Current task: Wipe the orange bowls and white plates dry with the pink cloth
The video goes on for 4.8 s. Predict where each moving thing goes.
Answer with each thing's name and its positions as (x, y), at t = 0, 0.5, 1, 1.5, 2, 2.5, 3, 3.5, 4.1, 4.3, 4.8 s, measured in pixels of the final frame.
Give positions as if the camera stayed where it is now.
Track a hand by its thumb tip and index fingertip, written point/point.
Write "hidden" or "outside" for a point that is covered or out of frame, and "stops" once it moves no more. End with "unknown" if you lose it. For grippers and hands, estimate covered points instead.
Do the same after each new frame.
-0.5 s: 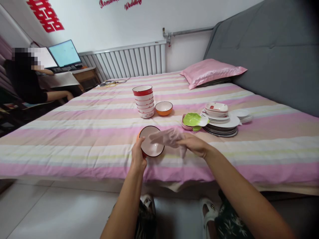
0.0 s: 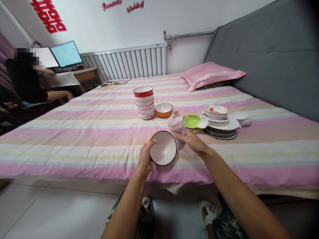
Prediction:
orange bowl with white interior: (162, 148) (169, 158) (170, 155) (161, 143) (158, 138) (163, 147) (162, 153) (162, 150) (161, 147) (163, 148) (161, 146)
pink cloth: (177, 126) (164, 143) (171, 142) (170, 141) (168, 138) (166, 140) (163, 145) (173, 141) (166, 142) (160, 145) (167, 140)
left hand: (157, 140)/(156, 140) (162, 144)/(166, 145) (165, 148)/(162, 145) (156, 142)/(155, 135) (161, 145)/(149, 135) (168, 150)/(160, 133) (163, 158)/(162, 142) (160, 161)/(158, 142) (168, 155)/(158, 135) (167, 153)/(161, 139) (161, 155)/(157, 138)
right hand: (172, 133)/(171, 128) (166, 151)/(160, 132) (174, 143)/(165, 138) (167, 135)/(166, 135) (160, 140)/(157, 142) (174, 135)/(163, 132) (167, 140)/(158, 139) (171, 143)/(164, 138) (170, 139)/(162, 133) (164, 140)/(156, 137) (172, 141)/(162, 133)

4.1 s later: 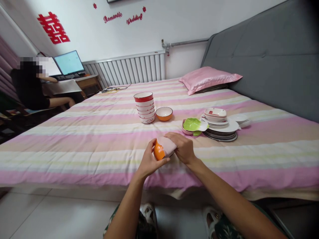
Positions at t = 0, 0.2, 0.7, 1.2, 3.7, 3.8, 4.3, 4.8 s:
pink cloth: (167, 145) (162, 149) (169, 143) (175, 143) stops
left hand: (170, 158)/(159, 139) (169, 156)/(162, 142) (164, 159)/(159, 141) (164, 158)/(158, 141) (137, 198)/(144, 225) (140, 159)/(144, 171) (145, 144)/(146, 142) (147, 142)/(143, 148)
right hand: (172, 142)/(163, 137) (165, 144)/(158, 141) (173, 144)/(163, 137) (172, 146)/(167, 140) (169, 142)/(169, 141) stops

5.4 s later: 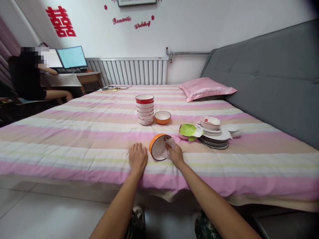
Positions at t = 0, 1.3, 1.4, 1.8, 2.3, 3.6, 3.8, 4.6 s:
orange bowl with white interior: (160, 147) (158, 146) (157, 146) (157, 145) (157, 144) (158, 144) (158, 143) (154, 133)
pink cloth: (170, 143) (167, 143) (167, 142) (167, 142) (166, 141) (167, 140) (167, 140) (160, 128)
left hand: (146, 147)/(143, 143) (143, 161)/(139, 151) (143, 161)/(139, 151) (143, 161)/(139, 151) (143, 161)/(139, 151) (143, 160)/(140, 151) (145, 160)/(141, 151) (140, 128)/(146, 129)
right hand: (167, 144)/(167, 142) (165, 145)/(166, 143) (164, 145)/(166, 143) (165, 144)/(167, 143) (165, 144)/(167, 143) (165, 144)/(168, 142) (166, 144)/(168, 142) (160, 130)/(162, 129)

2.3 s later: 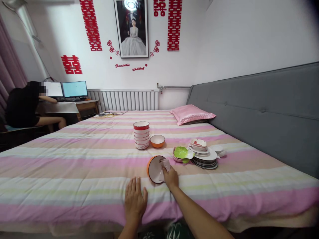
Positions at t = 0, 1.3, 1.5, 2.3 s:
orange bowl with white interior: (156, 169) (157, 169) (157, 168) (153, 157)
pink cloth: (165, 165) (165, 164) (166, 164) (159, 152)
left hand: (143, 188)/(139, 178) (144, 187)/(140, 177) (145, 187)/(141, 177) (141, 153)/(145, 154)
right hand: (164, 168)/(166, 167) (164, 168)/(166, 166) (165, 168)/(167, 166) (159, 154)/(160, 153)

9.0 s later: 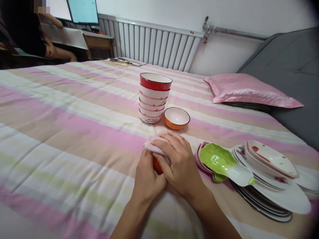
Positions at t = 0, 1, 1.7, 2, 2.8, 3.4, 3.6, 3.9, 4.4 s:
orange bowl with white interior: (160, 163) (173, 161) (168, 162) (171, 165) (183, 166) (167, 164) (168, 168) (176, 167) (183, 167)
pink cloth: (157, 146) (180, 137) (169, 156) (174, 151) (187, 143) (161, 158) (170, 154) (180, 148) (192, 147)
left hand: (165, 164)/(162, 144) (176, 175)/(165, 139) (178, 173)/(154, 137) (176, 176)/(158, 138) (180, 181)/(170, 142) (172, 173)/(152, 137) (173, 177)/(156, 139) (173, 181)/(164, 140) (180, 187)/(167, 142)
right hand: (157, 152)/(150, 142) (186, 133)/(174, 134) (161, 160)/(159, 162) (166, 149)/(163, 150) (185, 136)/(179, 138) (156, 163)/(154, 164) (164, 152)/(160, 155) (179, 139)/(171, 144) (186, 136)/(179, 142)

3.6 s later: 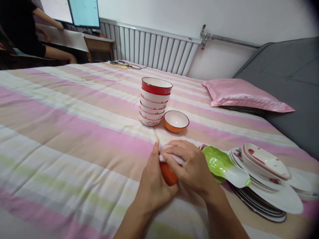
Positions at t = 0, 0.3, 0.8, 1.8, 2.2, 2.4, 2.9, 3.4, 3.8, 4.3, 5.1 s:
orange bowl with white interior: (170, 170) (177, 168) (184, 169) (171, 168) (172, 169) (172, 169) (176, 165) (168, 172) (172, 168) (175, 166) (173, 164)
pink cloth: (172, 156) (181, 150) (193, 149) (175, 149) (165, 163) (177, 155) (184, 146) (166, 159) (175, 155) (185, 149) (174, 156)
left hand: (174, 179)/(158, 141) (175, 183)/(166, 143) (181, 189)/(169, 144) (168, 182)/(165, 154) (169, 171)/(170, 162) (178, 181)/(172, 155) (172, 181)/(167, 152) (170, 171)/(166, 157) (174, 174)/(166, 157) (174, 179)/(164, 155) (164, 162)/(166, 157)
right hand: (167, 154)/(162, 157) (180, 142)/(173, 146) (187, 139)/(180, 144) (178, 144)/(169, 149) (163, 163)/(160, 163) (173, 151)/(168, 153) (182, 144)/(176, 149) (167, 157)/(161, 157) (171, 151)/(166, 153) (179, 141)/(173, 148) (161, 162)/(157, 160)

